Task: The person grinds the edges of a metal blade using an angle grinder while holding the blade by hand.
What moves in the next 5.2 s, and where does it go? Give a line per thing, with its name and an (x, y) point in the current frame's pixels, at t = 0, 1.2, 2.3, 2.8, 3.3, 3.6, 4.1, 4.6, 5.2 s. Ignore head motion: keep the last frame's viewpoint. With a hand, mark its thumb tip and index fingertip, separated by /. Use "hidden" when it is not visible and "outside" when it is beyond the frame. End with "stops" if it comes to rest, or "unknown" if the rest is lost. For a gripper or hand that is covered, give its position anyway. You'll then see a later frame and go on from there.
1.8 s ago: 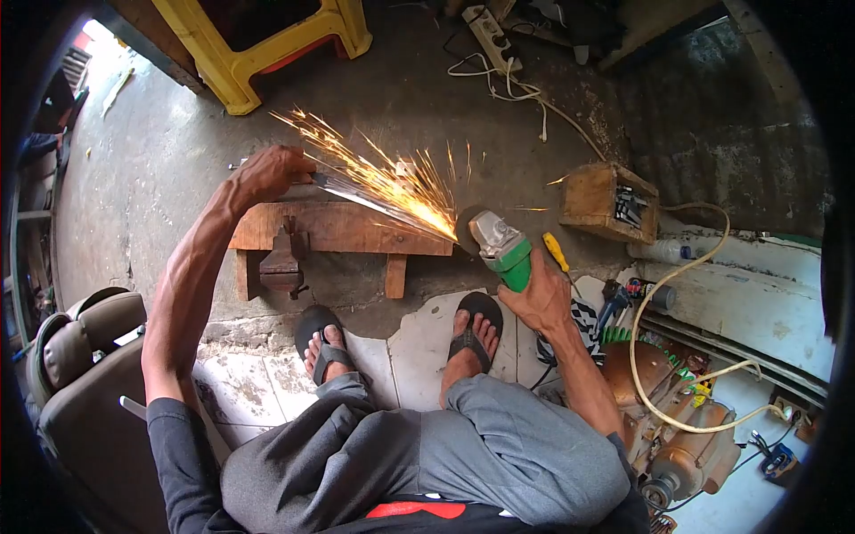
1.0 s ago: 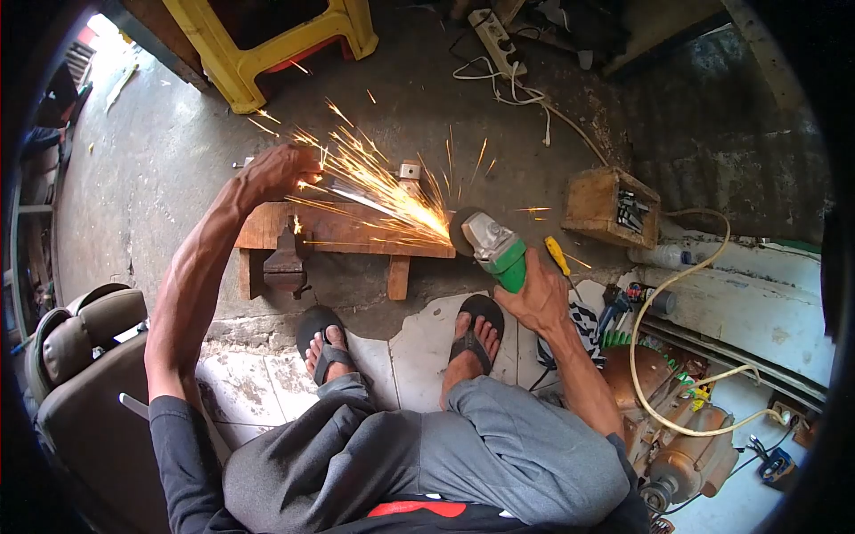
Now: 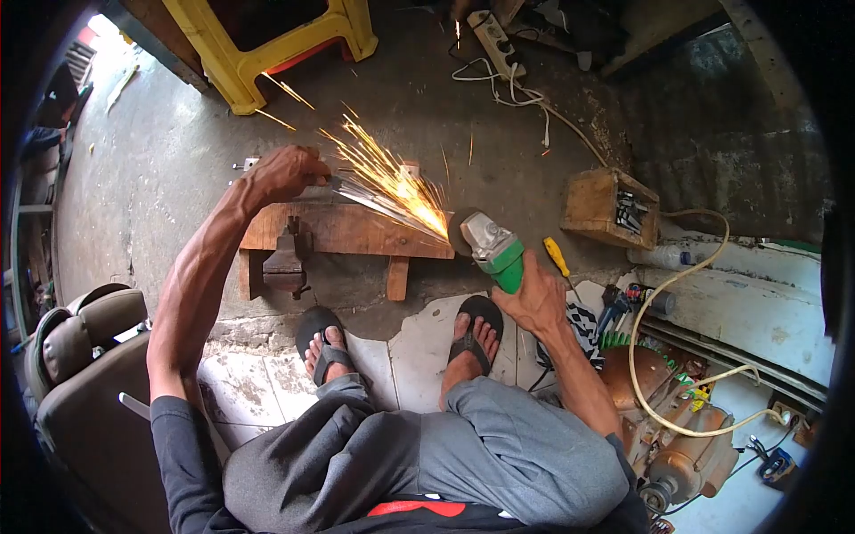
long metal blade: (387, 208) (390, 211) (390, 212) (391, 214) (393, 215) (393, 218) (397, 218) stops
left hand: (321, 177)/(324, 175) (323, 178)/(327, 175) (330, 183)/(332, 182) (334, 187)/(335, 188) (338, 187)/(343, 185) (342, 190)/(345, 188) (350, 191)/(351, 188) (352, 199)/(354, 197) (364, 195)/(371, 193)

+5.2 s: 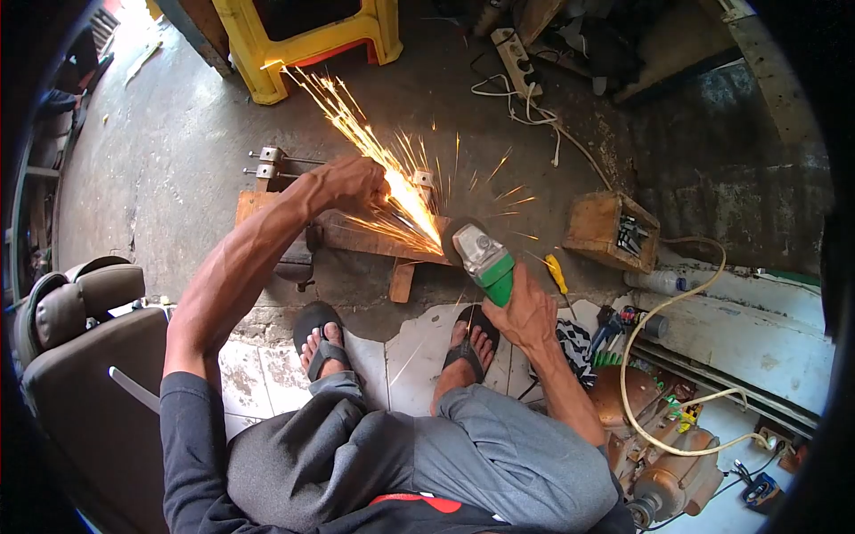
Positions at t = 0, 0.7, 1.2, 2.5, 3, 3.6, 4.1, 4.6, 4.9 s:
green angle grinder: (486, 263) (484, 263) (483, 263) (475, 256) (469, 253) (464, 248) (458, 243) (498, 241) (481, 246)
left hand: (378, 196)/(385, 195) (381, 198)/(387, 199) (379, 205)/(379, 203) (387, 213)/(385, 207) (382, 208)/(381, 206) (386, 203)/(383, 203) (390, 209)/(390, 202) (344, 175)/(346, 176) (346, 177)/(346, 176)

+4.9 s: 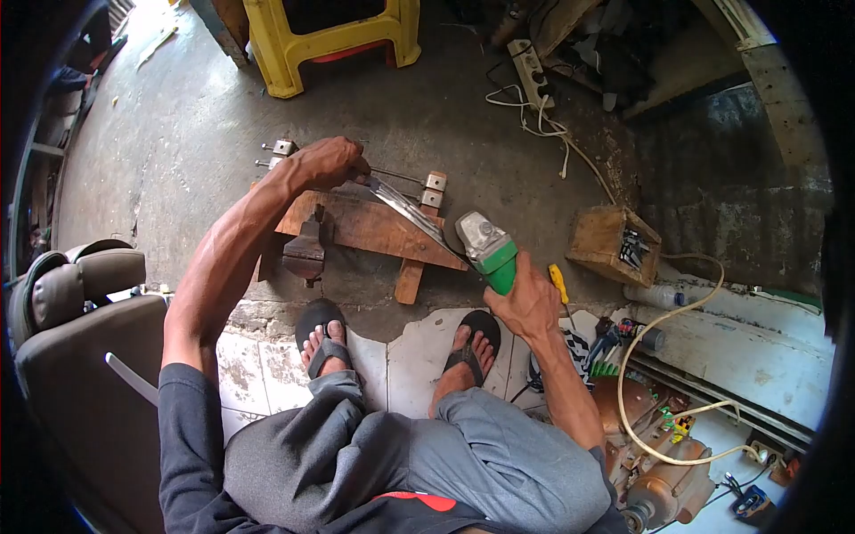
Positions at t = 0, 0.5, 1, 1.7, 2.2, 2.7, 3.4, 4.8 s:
green angle grinder: (490, 252) (474, 248) (475, 243) (488, 250) (491, 254) (492, 258) (497, 261) (503, 267)
right hand: (493, 289)/(518, 258) (479, 288)/(500, 247) (477, 282)/(500, 245) (488, 290)/(512, 255) (493, 291)/(517, 257) (495, 294)/(519, 262) (497, 298)/(522, 266) (503, 301)/(527, 270)

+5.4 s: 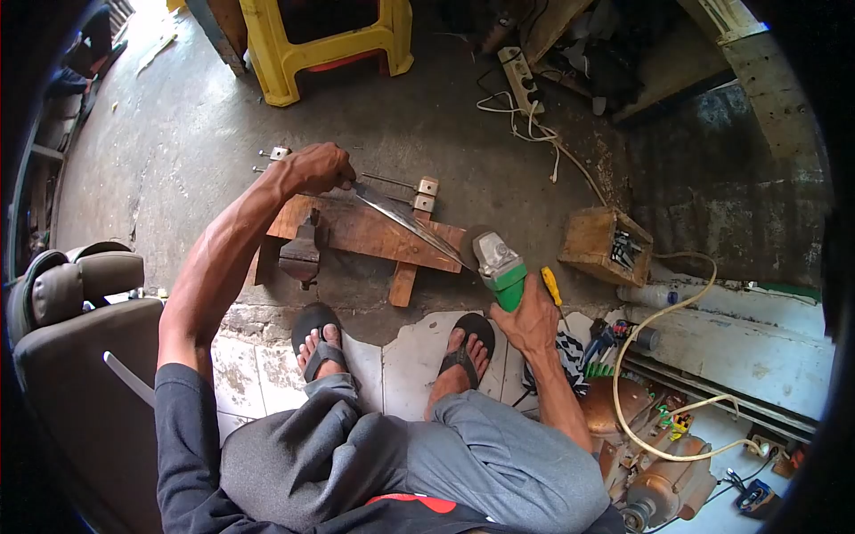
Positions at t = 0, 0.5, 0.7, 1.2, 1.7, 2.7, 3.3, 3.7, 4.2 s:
green angle grinder: (501, 271) (503, 273) (506, 274) (509, 276) (512, 277) (520, 280) (535, 290) (535, 295) (529, 301)
long metal blade: (406, 223) (404, 222) (404, 224) (405, 223) (405, 223) (405, 224) (390, 224) stops
left hand: (346, 184)/(342, 182) (342, 180)/(345, 180) (343, 183)/(347, 179) (339, 184)/(335, 182) (336, 182)/(340, 180) (330, 184)/(337, 180) (302, 186)/(313, 182) (296, 199)/(304, 196) (296, 204)/(299, 208)
right hand: (498, 303)/(524, 284) (501, 305)/(527, 281) (502, 307)/(527, 279) (504, 307)/(529, 287) (505, 310)/(531, 287) (508, 312)/(535, 293) (518, 317)/(544, 304) (515, 321)/(539, 307) (508, 326)/(532, 314)

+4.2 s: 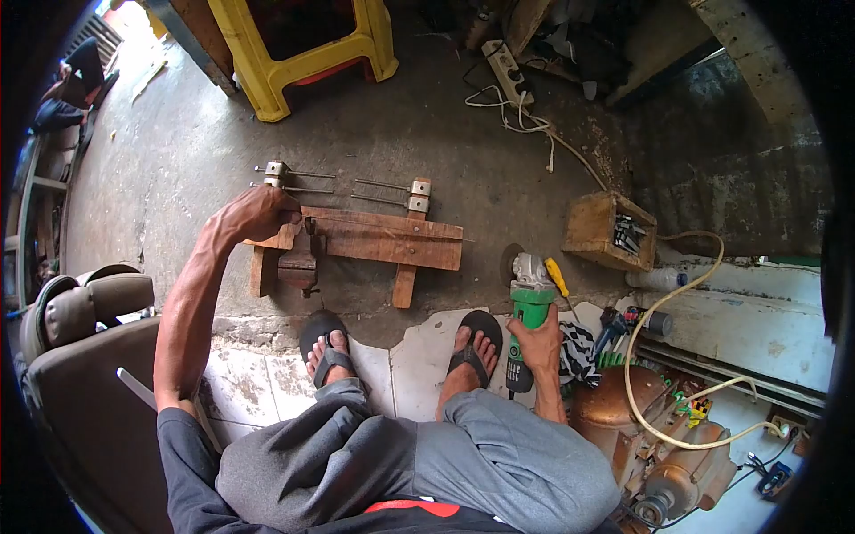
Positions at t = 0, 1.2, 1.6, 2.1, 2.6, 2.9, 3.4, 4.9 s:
green angle grinder: (532, 294) (504, 281) (501, 277) (505, 274) (494, 275) (507, 271) (484, 276) (499, 265)
long metal blade: (382, 231) (387, 248) stops
left hand: (291, 215)/(294, 219) (286, 269)/(298, 244) (294, 267)/(300, 251) stops
right hand: (511, 321)/(536, 306) (493, 315)/(521, 297) (491, 313)/(520, 283) (497, 308)/(525, 282) (489, 311)/(517, 279) (499, 307)/(530, 280) (482, 315)/(509, 274) (499, 301)/(526, 276)

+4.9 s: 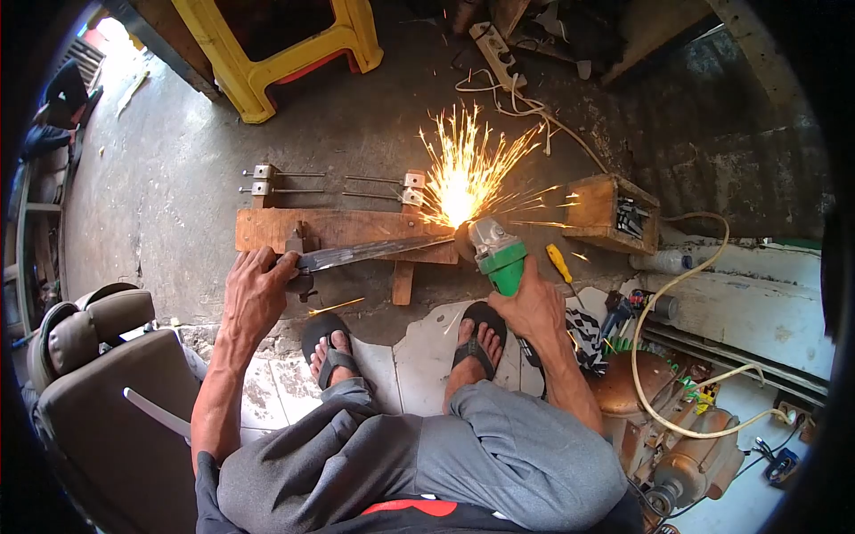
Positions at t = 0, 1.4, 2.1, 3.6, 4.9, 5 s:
green angle grinder: (498, 256) (484, 253) (486, 258) (489, 275) (505, 256) (496, 266)
long metal blade: (379, 250) (376, 255) (376, 255) (395, 282) stops
left hand: (285, 272)/(292, 256) (279, 284)/(294, 262) (282, 285)/(291, 264) (329, 337)/(326, 327) stops
right hand: (500, 294)/(527, 267) (488, 293)/(515, 265) (484, 296)/(514, 270) (491, 313)/(514, 278) (508, 291)/(536, 258) (506, 299)/(530, 259)

